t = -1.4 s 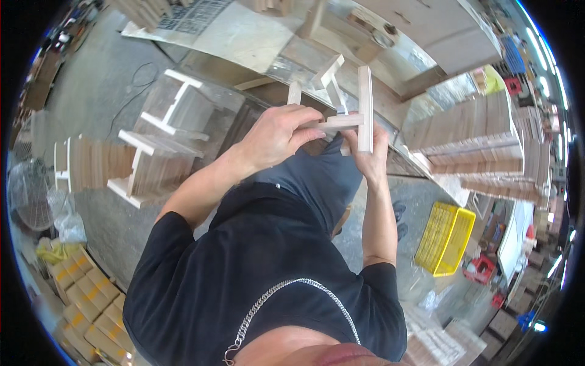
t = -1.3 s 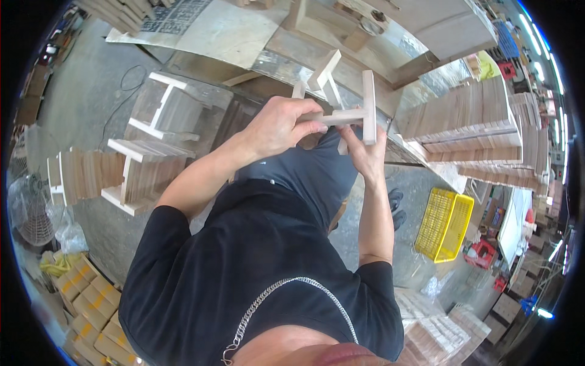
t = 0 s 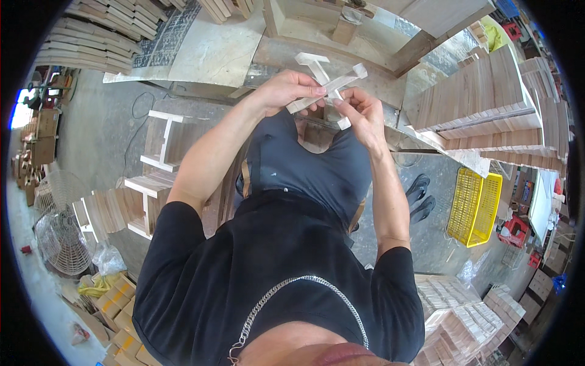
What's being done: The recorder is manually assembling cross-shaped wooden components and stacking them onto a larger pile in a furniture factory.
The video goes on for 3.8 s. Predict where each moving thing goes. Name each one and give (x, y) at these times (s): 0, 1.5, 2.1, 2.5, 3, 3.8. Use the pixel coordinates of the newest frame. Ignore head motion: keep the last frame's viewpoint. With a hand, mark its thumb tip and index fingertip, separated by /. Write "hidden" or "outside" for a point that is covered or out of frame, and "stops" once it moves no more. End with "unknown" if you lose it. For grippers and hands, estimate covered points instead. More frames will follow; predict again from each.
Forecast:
H-shaped wooden frame: (329, 88) (337, 17) (351, 20) (321, 41) (223, 56) (218, 51)
H-shaped wooden frame: (326, 84) (349, 25) (362, 26) (330, 43) (229, 57) (220, 52)
left hand: (323, 90)/(324, 95) (332, 21)/(325, 18) (341, 21)/(334, 16) (289, 52)/(292, 56) (205, 67)/(209, 70) (147, 194)/(136, 194)
right hand: (337, 102)/(337, 101) (394, 175)/(389, 174) (395, 174)/(386, 174) (393, 171)/(390, 172) (531, 164)/(532, 161) (542, 106)/(546, 94)

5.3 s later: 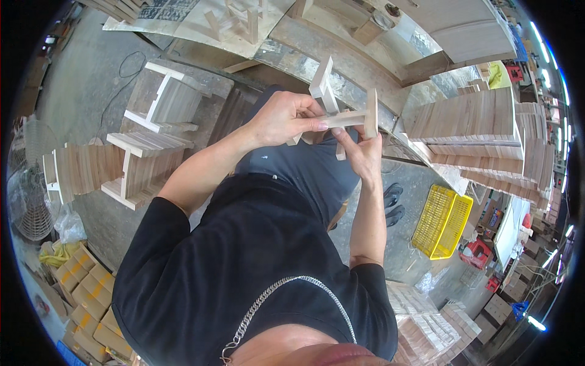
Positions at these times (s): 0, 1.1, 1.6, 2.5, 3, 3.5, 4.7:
H-shaped wooden frame: (340, 120) (368, 31) (372, 23) (370, 21) (290, 29) (246, 0) (235, 7)
H-shaped wooden frame: (330, 101) (371, 34) (383, 33) (378, 28) (282, 27) (249, 1) (238, 8)
left hand: (322, 126)/(322, 120) (347, 39)/(339, 33) (361, 24)/(352, 19) (353, 22)/(346, 18) (244, 27)/(256, 35) (234, 41)/(201, 22) (150, 93)/(136, 84)
right hand: (337, 127)/(340, 119) (389, 43)/(372, 44) (410, 81)/(398, 79) (388, 162)/(384, 158) (341, 68)/(340, 50) outside (477, 130)/(483, 120)

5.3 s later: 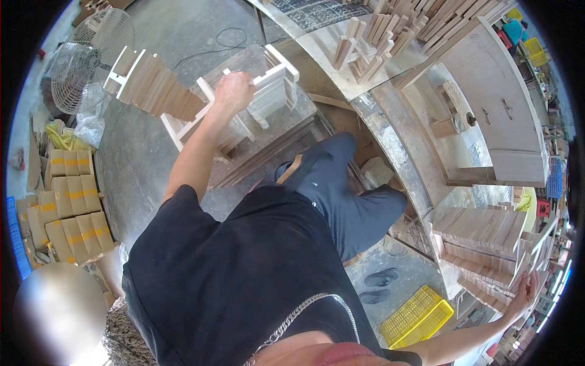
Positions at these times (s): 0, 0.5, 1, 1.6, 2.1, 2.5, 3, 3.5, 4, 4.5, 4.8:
H-shaped wooden frame: (261, 81) (395, 186) (416, 184) (425, 162) (433, 146) (453, 131) (456, 124) (455, 126) (446, 132) (406, 63) (390, 32)
H-shaped wooden frame: (530, 265) (431, 155) (419, 170) (431, 158) (436, 147) (454, 139) (460, 136) (459, 137) (447, 135) (404, 66) (394, 36)
left hand: (253, 87)/(247, 85) (364, 179)/(370, 168) (398, 177)/(397, 177) (413, 155)/(409, 159) (426, 137)/(421, 143) (437, 127)/(433, 122) (447, 122)/(443, 116) (447, 120)/(444, 113) (430, 125)/(426, 118) (355, 53)/(359, 58) (362, 77)/(340, 44)
right hand: (525, 278)/(531, 272) (414, 194)/(422, 187) (403, 195)/(407, 192) (417, 177)/(417, 175) (432, 161)/(428, 161) (457, 147)/(451, 142) (455, 178)/(448, 174) (407, 240)/(403, 238) (409, 228)/(415, 221) (423, 105)/(433, 95) (416, 43)/(421, 44)

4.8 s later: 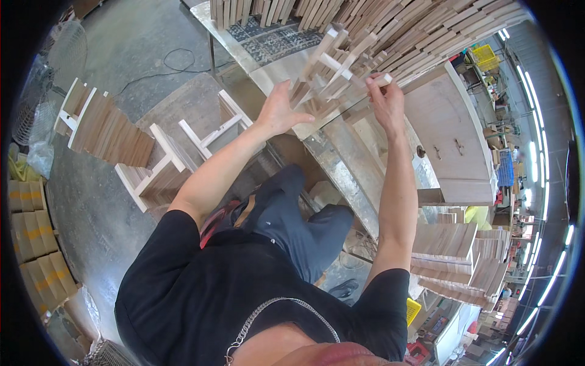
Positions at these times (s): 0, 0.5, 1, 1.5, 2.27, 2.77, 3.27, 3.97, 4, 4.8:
H-shaped wooden frame: (343, 71) (326, 82) (327, 83) (322, 87) stops
H-shaped wooden frame: (346, 73) (330, 84) (331, 85) (325, 92) stops
H-shaped wooden frame: (219, 130) (219, 130) (219, 130) (219, 130) (215, 91) (260, 114) (363, 223) (347, 190) (351, 190) (397, 156)
H-shaped wooden frame: hidden hidden hidden hidden (476, 263) (484, 247) (366, 205) (361, 197) (366, 197) (403, 168)
left hand: (311, 116)/(288, 80) (316, 112)/(296, 85) (314, 103)/(297, 86) (267, 144)/(256, 121) (223, 154)/(225, 142) (280, 159)/(293, 154) (346, 231)/(350, 221) (351, 199)/(346, 202) (354, 194)/(351, 197) (392, 156)/(386, 149)
right hand: (368, 80)/(372, 80) (350, 88)/(343, 103) (345, 98)/(344, 104) (342, 174)/(353, 158) (479, 274)/(489, 266) (470, 273)/(479, 269) (358, 231)/(367, 221) (356, 212)/(352, 210) (359, 210)/(354, 209) (418, 176)/(401, 168)

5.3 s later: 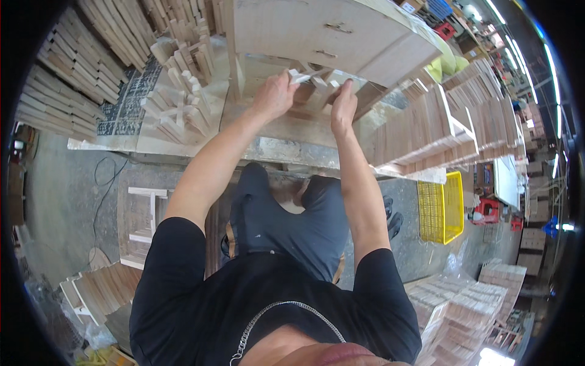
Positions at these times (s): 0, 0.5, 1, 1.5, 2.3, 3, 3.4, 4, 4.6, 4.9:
H-shaped wooden frame: (303, 78) (281, 78) (297, 95) (232, 105) (178, 97) (176, 96) (171, 110) stops
H-shaped wooden frame: (319, 83) (299, 82) (301, 98) (229, 109) (180, 97) (179, 96) (174, 112) stops
H-shaped wooden frame: (152, 215) (152, 215) (152, 215) (152, 215) (152, 215) (152, 215) (152, 215) (152, 219) (282, 228) (313, 192)
H-shaped wooden frame: hidden hidden hidden hidden hidden hidden hidden (470, 116) (289, 161) (298, 173)
left hand: (296, 84)/(286, 81) (280, 81)/(274, 78) (281, 103)/(273, 101) (183, 136)/(179, 131) (198, 136)/(163, 126) (195, 127)/(164, 128) (164, 163)/(142, 157) (152, 224)/(148, 227) (267, 245)/(259, 234) (301, 213)/(297, 205)
right hand: (348, 83)/(329, 92) (356, 179)/(350, 179) (357, 193)/(354, 187) (275, 115)/(270, 102) (196, 72)/(213, 82) (202, 85)/(217, 86) (415, 152)/(416, 147) (475, 127)/(476, 118) (315, 193)/(315, 180) (314, 199)/(314, 184)

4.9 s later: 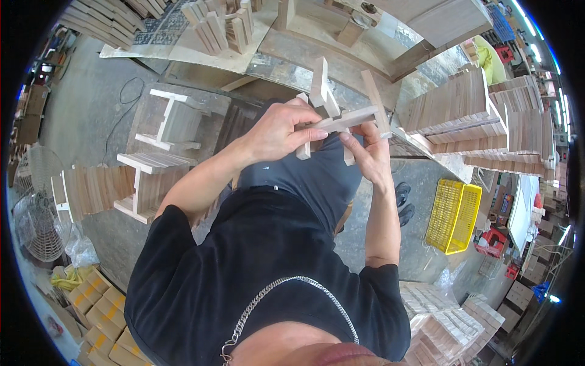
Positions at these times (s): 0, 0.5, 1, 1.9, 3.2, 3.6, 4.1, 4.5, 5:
H-shaped wooden frame: (343, 121) (338, 111) (333, 91) (355, 25) (340, 53) (279, 3) outside outside outside
H-shaped wooden frame: (331, 105) (328, 101) (333, 89) (369, 37) (345, 56) (283, 2) outside outside outside
left hand: (324, 138)/(322, 131) (319, 121)/(319, 121) (320, 94)/(320, 101) (347, 27)/(338, 25) (315, 51)/(311, 52) (223, 31)/(216, 33) (237, 40)/(210, 34) stops
right hand: (341, 136)/(345, 122) (340, 126)/(341, 118) (343, 104)/(340, 103) (396, 38)/(371, 37) (383, 126)/(385, 113) (326, 26)/(323, 17) outside outside outside

